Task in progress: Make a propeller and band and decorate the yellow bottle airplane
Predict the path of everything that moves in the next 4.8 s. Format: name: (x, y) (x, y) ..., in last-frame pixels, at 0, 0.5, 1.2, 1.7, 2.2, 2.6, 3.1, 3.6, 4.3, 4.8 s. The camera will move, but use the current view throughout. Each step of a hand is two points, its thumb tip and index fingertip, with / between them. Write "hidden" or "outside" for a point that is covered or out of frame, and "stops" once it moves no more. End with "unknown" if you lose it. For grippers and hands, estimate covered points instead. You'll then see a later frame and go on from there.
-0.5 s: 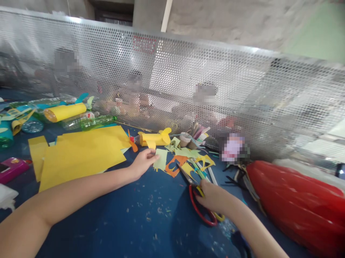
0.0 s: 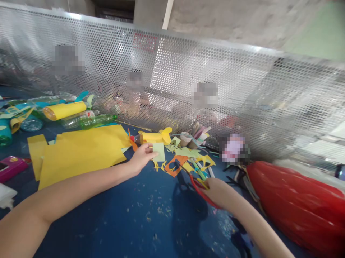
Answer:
scissors with red and yellow handles: (197, 183) (193, 183) (179, 181) stops
small light green paper piece: (158, 152) (161, 143) (160, 142) (162, 145) (163, 146) (163, 147) (163, 147) (164, 147) (166, 150) (168, 155)
left hand: (161, 153)/(157, 147) (163, 145)/(160, 143) (164, 143)/(161, 143) (166, 147)/(163, 146) (166, 147)/(163, 147) (166, 148)/(162, 149) (167, 149)/(163, 148) (164, 144)/(166, 148) (165, 147)/(167, 154) (168, 153)/(167, 162)

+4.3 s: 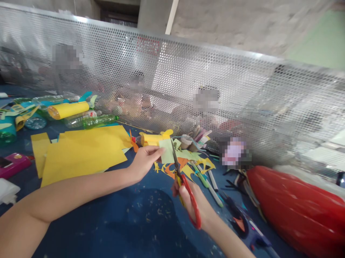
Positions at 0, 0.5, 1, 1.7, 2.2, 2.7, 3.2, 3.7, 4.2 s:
scissors with red and yellow handles: (182, 183) (182, 182) (186, 185) (190, 188) stops
small light green paper piece: (168, 151) (169, 157) (166, 160) (168, 177) (167, 174) (186, 165) (185, 155) hidden hidden
left hand: (167, 149)/(168, 155) (169, 155)/(168, 164) (165, 158)/(167, 163) (161, 173)/(168, 171) (163, 167)/(163, 168) (160, 168)/(162, 168) stops

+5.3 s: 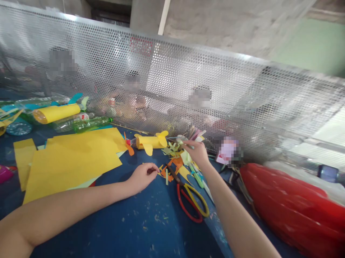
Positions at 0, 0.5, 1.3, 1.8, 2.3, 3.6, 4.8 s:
long curved light green paper scrap: (182, 147) (195, 135) (198, 140) (188, 139) (191, 144) (174, 177) (154, 151)
left hand: (157, 172)/(160, 174) (156, 172)/(159, 174) (157, 172)/(160, 174) (157, 172)/(160, 175) (157, 172)/(159, 174) (177, 175)/(180, 169) (153, 149)/(154, 152)
right hand: (183, 145)/(182, 144) (205, 128)/(207, 126) (215, 140)/(211, 140) (204, 139)/(205, 140) (207, 138)/(207, 138) (183, 158)/(186, 154) (193, 192)/(191, 189)

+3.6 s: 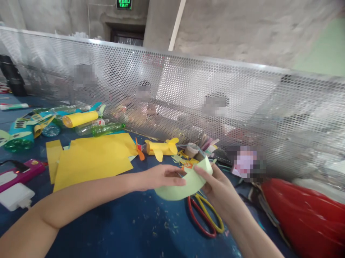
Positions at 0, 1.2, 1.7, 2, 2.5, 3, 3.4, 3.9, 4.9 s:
scissors with red and yellow handles: (201, 208) (197, 205) (196, 205) (210, 180) (192, 185) (188, 188) (186, 187) stops
long curved light green paper scrap: (184, 183) (165, 157) (165, 154) (164, 150) (168, 144) (172, 152) stops
left hand: (188, 182)/(190, 176) (163, 155)/(164, 158) (163, 153)/(163, 154) (161, 148)/(162, 151) (166, 148)/(164, 148) (171, 157)/(169, 153) (171, 159)/(169, 154) (173, 160)/(171, 155) (173, 160)/(168, 151)
right hand: (194, 165)/(197, 162) (205, 204)/(203, 201) (206, 214)/(204, 211) (198, 185)/(202, 191) (184, 184)/(180, 190) (180, 186)/(177, 191) (178, 187)/(175, 191) stops

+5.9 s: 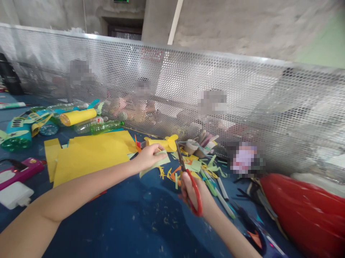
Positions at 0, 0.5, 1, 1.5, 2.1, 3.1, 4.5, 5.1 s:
scissors with red and yellow handles: (187, 179) (200, 169) (226, 180) (220, 173) (214, 174) hidden (185, 182) (185, 181)
long curved light green paper scrap: (156, 163) (173, 174) (202, 163) stops
light green paper rectangle: hidden (195, 194) (199, 198) (199, 197) (201, 197) (168, 140) (170, 144) (169, 143)
left hand: (168, 155)/(164, 152) (173, 167)/(174, 169) (194, 194)/(201, 189) (193, 196)/(199, 191) (194, 196)/(199, 193) (170, 137)/(166, 138) (174, 142)/(169, 142) (172, 141)/(170, 142)
right hand: (180, 171)/(182, 187) (182, 174)/(192, 175) (212, 169)/(222, 172) (209, 164)/(216, 168) (205, 162)/(211, 167) unknown

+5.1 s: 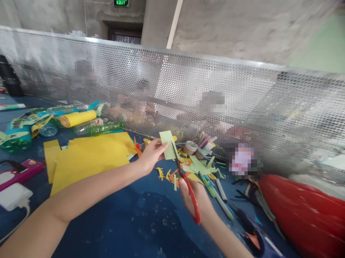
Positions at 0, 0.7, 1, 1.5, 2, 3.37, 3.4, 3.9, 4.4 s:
scissors with red and yellow handles: (184, 182) (187, 180) (188, 180) (187, 180) (186, 181) (194, 185) (195, 185) (203, 205) (203, 205)
light green paper rectangle: (168, 145) (173, 149) (176, 153) (175, 153) (173, 153) (167, 160) (167, 160) (170, 185) (171, 196)
left hand: (171, 142)/(169, 143) (176, 149)/(176, 151) (179, 153)/(176, 156) (178, 154)/(174, 158) (175, 146)/(175, 148) (169, 156)/(170, 155) (169, 157)/(170, 155) (174, 178)/(175, 176) (145, 150)/(146, 143)
right hand: (176, 176)/(182, 191) (179, 175)/(177, 189) (180, 174)/(179, 188) (180, 173)/(183, 188) (179, 174)/(182, 190) (191, 181)/(198, 192) (193, 182)/(199, 193) (177, 180)/(180, 182) (181, 195)/(182, 196)

